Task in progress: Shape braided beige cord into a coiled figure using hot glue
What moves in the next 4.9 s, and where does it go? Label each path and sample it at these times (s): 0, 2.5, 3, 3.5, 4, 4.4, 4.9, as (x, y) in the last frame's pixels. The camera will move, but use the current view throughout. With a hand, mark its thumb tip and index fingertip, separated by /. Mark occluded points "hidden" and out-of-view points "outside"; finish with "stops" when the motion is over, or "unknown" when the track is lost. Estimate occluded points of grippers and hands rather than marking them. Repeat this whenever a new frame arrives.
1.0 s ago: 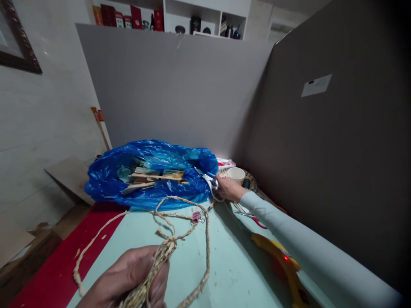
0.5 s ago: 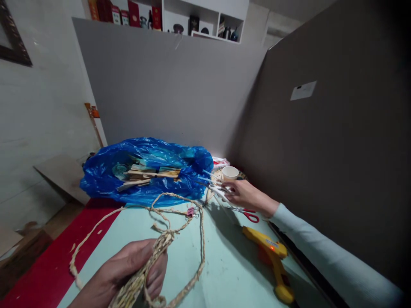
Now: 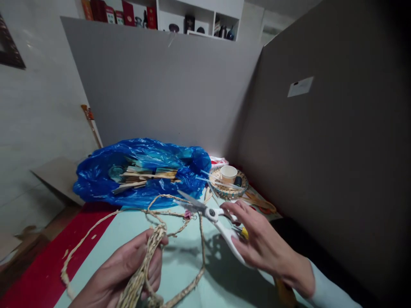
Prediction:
white-handled scissors: (215, 216) (217, 252) (220, 239) (219, 248) (222, 246) (214, 242) (211, 242)
coiled braided beige cord: hidden hidden (150, 286) (150, 288) (154, 290) (148, 269) (156, 269)
right hand: (233, 234)/(223, 215) (239, 248)/(224, 230) (243, 244)/(223, 225) (240, 247)/(223, 226) (241, 240)/(225, 224) (240, 245)/(220, 229) (235, 245)/(220, 226)

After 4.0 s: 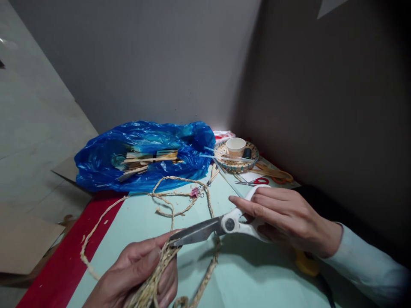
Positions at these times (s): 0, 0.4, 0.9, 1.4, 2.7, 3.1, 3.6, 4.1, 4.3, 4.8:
white-handled scissors: (230, 224) (222, 220) (218, 220) (220, 221) (226, 222) (228, 219) (228, 224) (230, 224) (227, 223) (229, 228)
coiled braided beige cord: (154, 276) (147, 255) (155, 254) (157, 258) hidden (157, 267) (159, 270) (158, 274) (152, 276) (158, 285)
left hand: (165, 249)/(182, 242) (159, 231)/(168, 221) (158, 233)/(161, 211) (166, 239)/(165, 221) unknown
right hand: (253, 216)/(232, 200) (252, 220)/(227, 206) (246, 222)/(227, 203) (244, 221)/(227, 200) (250, 219)/(234, 200) (252, 214)/(235, 199) (252, 216)/(232, 201) (256, 213)/(237, 202) (251, 214)/(232, 202) (252, 217)/(230, 208)

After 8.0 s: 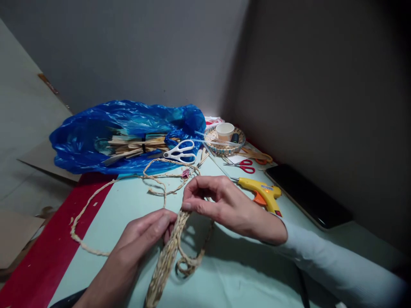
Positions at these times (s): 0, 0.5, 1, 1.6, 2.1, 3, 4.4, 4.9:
coiled braided beige cord: (168, 252) (174, 237) (163, 226) (167, 228) (162, 226) (176, 233) (170, 232) (180, 205)
left hand: (176, 215)/(179, 230) (178, 217)/(179, 218) (162, 211)/(159, 197) (168, 215)/(169, 209) (169, 218)/(170, 212) (184, 226)/(195, 224) (160, 241)/(190, 236) (161, 208)/(155, 207)
right hand: (179, 206)/(187, 209) (186, 182)/(173, 187) (180, 217)/(178, 225) (184, 221)/(179, 228) (182, 239)/(174, 244) (178, 216)/(180, 222) (190, 250)/(196, 288) (186, 228)/(196, 254)

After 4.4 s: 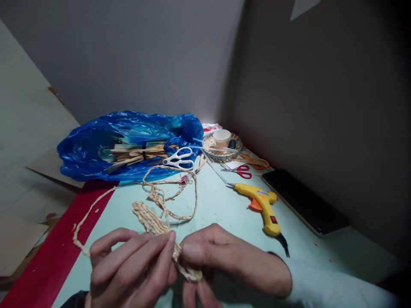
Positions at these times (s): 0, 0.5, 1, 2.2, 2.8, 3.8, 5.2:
coiled braided beige cord: (164, 236) (176, 211) (169, 220) (168, 221) (170, 223) (169, 224) (170, 227)
left hand: (156, 246)/(181, 240) (158, 214)/(152, 213) unknown
right hand: (179, 252)/(187, 290) (182, 233)/(190, 260) (179, 241)/(191, 266) (179, 235)/(188, 261) (185, 231)/(176, 256) (179, 250)/(180, 251) (189, 242)/(187, 249)

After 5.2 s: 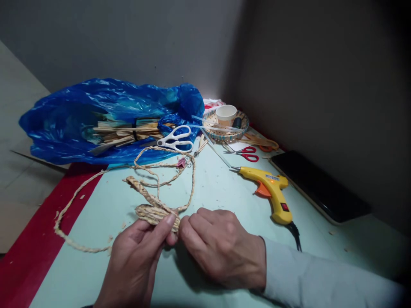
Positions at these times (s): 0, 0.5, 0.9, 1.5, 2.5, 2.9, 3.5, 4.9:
coiled braided beige cord: (163, 218) (171, 217) (171, 215) (166, 216) (149, 211) (147, 210) (158, 233) hidden
left hand: (173, 215)/(170, 229) (174, 208)/(166, 229) (178, 213)/(173, 230) (172, 201)/(157, 223) (147, 191)/(132, 204) (148, 192)/(129, 206) (161, 197)/(170, 206) unknown
right hand: (186, 237)/(185, 241) (172, 238)/(174, 233) (179, 223)/(170, 254) (178, 224)/(180, 259) (184, 226)/(158, 255) (177, 232)/(189, 259) (184, 229)/(204, 249) (220, 185)/(207, 196)

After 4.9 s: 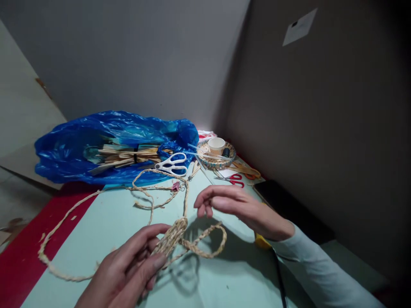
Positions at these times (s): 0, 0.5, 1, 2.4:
coiled braided beige cord: hidden (175, 254) (158, 253) (151, 262)
right hand: (207, 208)/(197, 217) (184, 242)/(194, 250) (184, 251)/(168, 239) (225, 168)/(222, 172)

